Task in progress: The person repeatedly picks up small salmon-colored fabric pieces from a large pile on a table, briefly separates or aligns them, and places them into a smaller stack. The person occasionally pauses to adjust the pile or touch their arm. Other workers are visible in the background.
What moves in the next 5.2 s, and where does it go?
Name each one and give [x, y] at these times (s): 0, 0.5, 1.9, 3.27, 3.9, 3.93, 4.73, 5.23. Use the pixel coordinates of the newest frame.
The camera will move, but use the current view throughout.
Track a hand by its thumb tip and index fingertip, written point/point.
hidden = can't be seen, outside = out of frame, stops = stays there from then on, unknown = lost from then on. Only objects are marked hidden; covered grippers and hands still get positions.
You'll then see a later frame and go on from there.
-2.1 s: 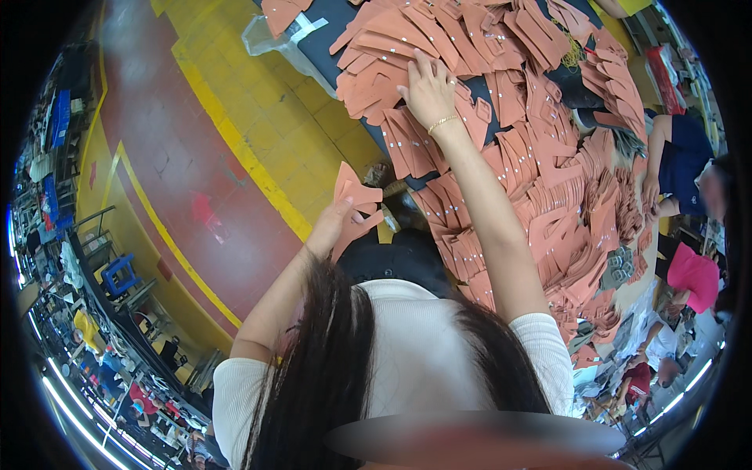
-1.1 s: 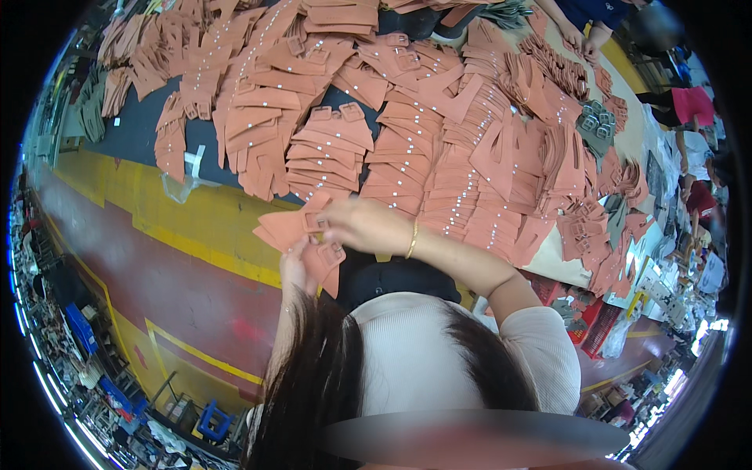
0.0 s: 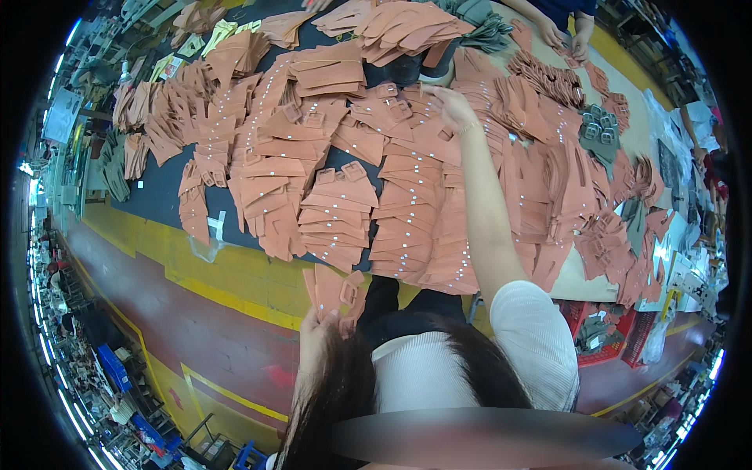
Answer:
bunch of salmon slotted and buckled pieces: [335, 296] [412, 253] [470, 257] [514, 333] [537, 325] stops
left hand: [337, 314]/[339, 300] [385, 267]/[386, 246] [452, 237]/[462, 240] [479, 276]/[491, 263] [470, 291]/[472, 269] [461, 273]/[462, 250] [406, 225]/[403, 227] [450, 271]/[442, 275]
right hand: [435, 88]/[425, 88] [485, 206]/[477, 183] [553, 258]/[544, 232] [515, 332]/[512, 332] [515, 326]/[514, 326] [513, 322]/[512, 322] [533, 290]/[529, 297] [504, 218]/[517, 211]

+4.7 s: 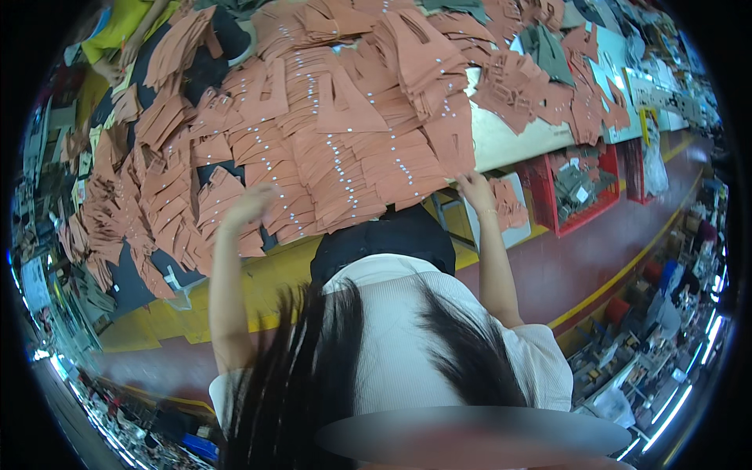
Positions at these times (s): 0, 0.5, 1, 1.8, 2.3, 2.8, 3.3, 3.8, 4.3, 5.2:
salmon triangular slotted pieces: [350, 110] [350, 110] [348, 106] [246, 168] [248, 278] [245, 267] [266, 183] [481, 130] hidden hidden
salmon triangular slotted piece: [263, 96] [263, 96] [263, 96] [249, 167] [258, 274] [254, 263] [265, 191] [485, 125] hidden hidden
salmon double-buckle piece: [219, 190] [219, 190] [219, 190] [219, 190] [219, 193] [201, 177] [273, 177] [460, 147] [487, 121] hidden
left hand: [272, 191]/[277, 193] [343, 204]/[343, 211] [261, 123]/[272, 120] [247, 180]/[247, 163] [235, 281]/[249, 276] [234, 279]/[240, 268] [264, 195]/[281, 188] [455, 150]/[456, 131] [472, 118]/[478, 124] [477, 114]/[485, 117]
right hand: [457, 174]/[460, 182] [372, 125]/[384, 109] [376, 119]/[381, 113] [283, 176]/[276, 164] [236, 199]/[227, 188] [220, 172]/[206, 165] [291, 231]/[281, 211] [486, 166]/[483, 146] [515, 131]/[522, 125] [508, 94]/[506, 93]

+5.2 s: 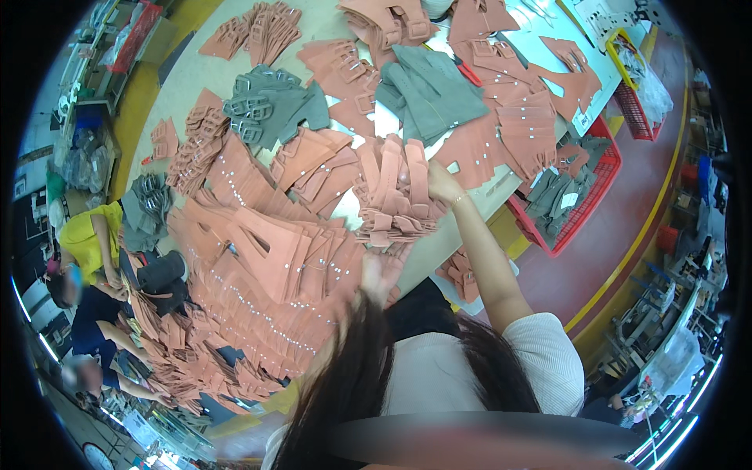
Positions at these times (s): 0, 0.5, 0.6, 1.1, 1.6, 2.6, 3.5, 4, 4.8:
bundle of salmon strap pieces: [394, 192] [398, 232] [392, 227] outside outside outside stops
left hand: [379, 235]/[392, 227] [363, 263]/[377, 256] [351, 257]/[367, 250] outside outside [167, 155]/[151, 147] [360, 341]/[350, 333] [322, 368]/[313, 357] [318, 366]/[321, 361]
right hand: [406, 184]/[411, 168] [420, 233]/[413, 209] [416, 229]/[408, 206] [316, 8]/[309, 1] [316, 16]/[320, 13] [358, 82]/[353, 81] [334, 274]/[324, 261] [286, 257]/[270, 233] [335, 210]/[329, 194]

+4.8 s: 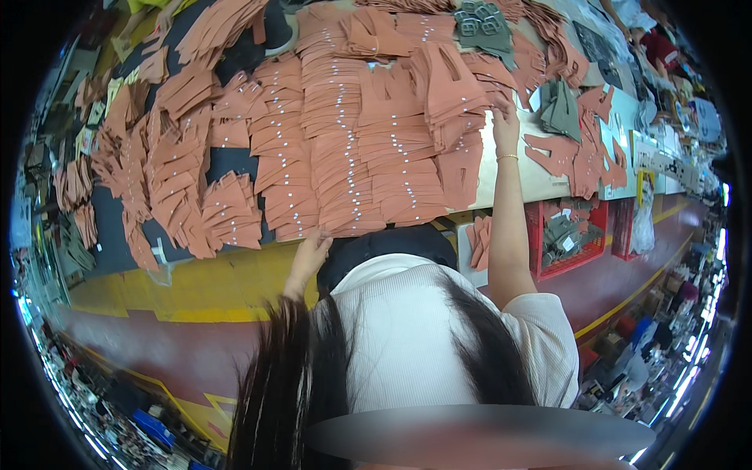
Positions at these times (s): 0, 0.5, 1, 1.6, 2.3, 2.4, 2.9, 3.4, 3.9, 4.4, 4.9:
left hand: [328, 239]/[328, 238] [315, 229]/[313, 227] [327, 216]/[323, 208] [348, 205]/[341, 197] [350, 209]/[340, 199] [349, 210]/[339, 199] [344, 211]/[335, 200] stops
right hand: [494, 109]/[495, 99] [472, 125]/[471, 114] [448, 150]/[459, 122] [449, 147]/[465, 118] [442, 142]/[466, 120] [440, 145]/[466, 121] [438, 150]/[464, 123] [440, 148]/[463, 122] [445, 154]/[458, 127] [439, 168]/[432, 143] [424, 177]/[409, 143]

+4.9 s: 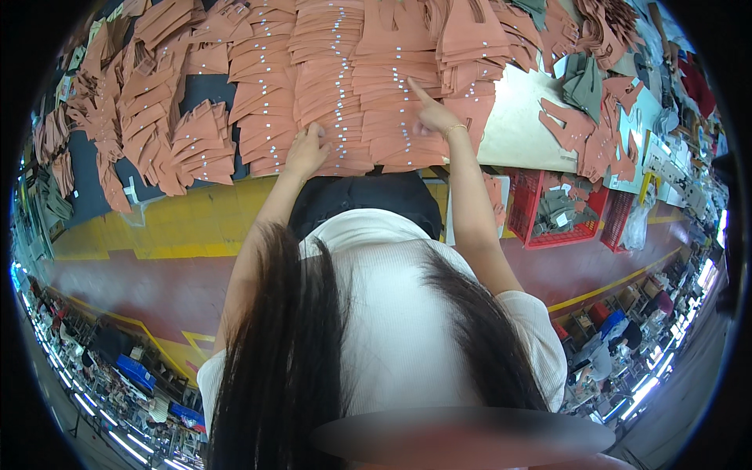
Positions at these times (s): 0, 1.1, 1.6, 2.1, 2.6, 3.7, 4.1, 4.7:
left hand: [327, 145]/[318, 132] [330, 144]/[321, 131] [337, 144]/[328, 132] [340, 144]/[331, 130] [341, 143]/[332, 130] [190, 156]/[187, 150] [158, 137]/[150, 130] [213, 123]/[193, 114]
right hand: [424, 120]/[412, 81] [420, 149]/[418, 115] [429, 134]/[422, 110] [413, 111]/[419, 120] [405, 129]/[412, 125] [396, 145]/[425, 106] stops

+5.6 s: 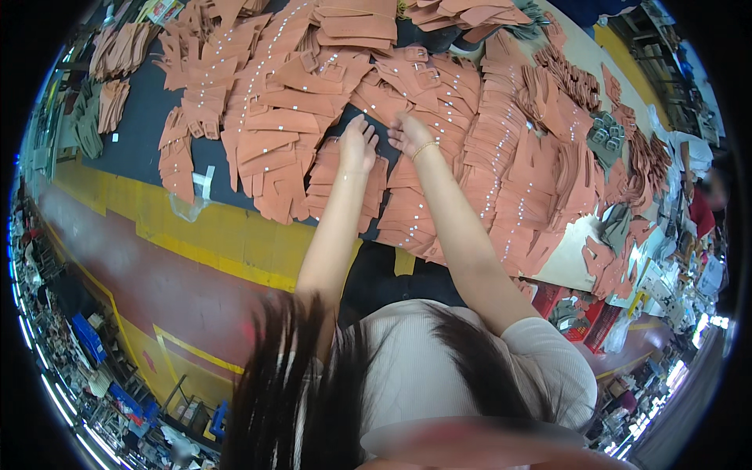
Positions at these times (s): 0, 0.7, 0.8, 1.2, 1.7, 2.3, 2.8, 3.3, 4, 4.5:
salmon double-buckle piece: [381, 101] [372, 116] [369, 133] [353, 151] [348, 136] [348, 136] [348, 136] [348, 136] hidden hidden
salmon double-buckle piece: [409, 78] [409, 78] [409, 78] [409, 78] [409, 78] [401, 83] [398, 70] [353, 146] [359, 156] [359, 156]
salmon double-buckle piece: hidden hidden hidden hidden hidden hidden [402, 97] [402, 85] [366, 83] [369, 135]
left hand: [358, 117]/[358, 115] [383, 129]/[364, 117] [369, 143]/[349, 129] [316, 159]/[311, 142] [376, 166]/[369, 139] [392, 102]/[387, 100] [376, 105]/[382, 108] [408, 175]/[404, 141] [364, 196]/[358, 168] [369, 178]/[363, 152]
right hand: [396, 113]/[392, 119] [401, 133]/[398, 137] [395, 149]/[392, 153] [382, 165]/[383, 170] [420, 108]/[411, 118] [418, 82]/[436, 73] [417, 67]/[428, 50] [420, 88]/[440, 74] [398, 104]/[396, 92] [388, 142]/[402, 131]

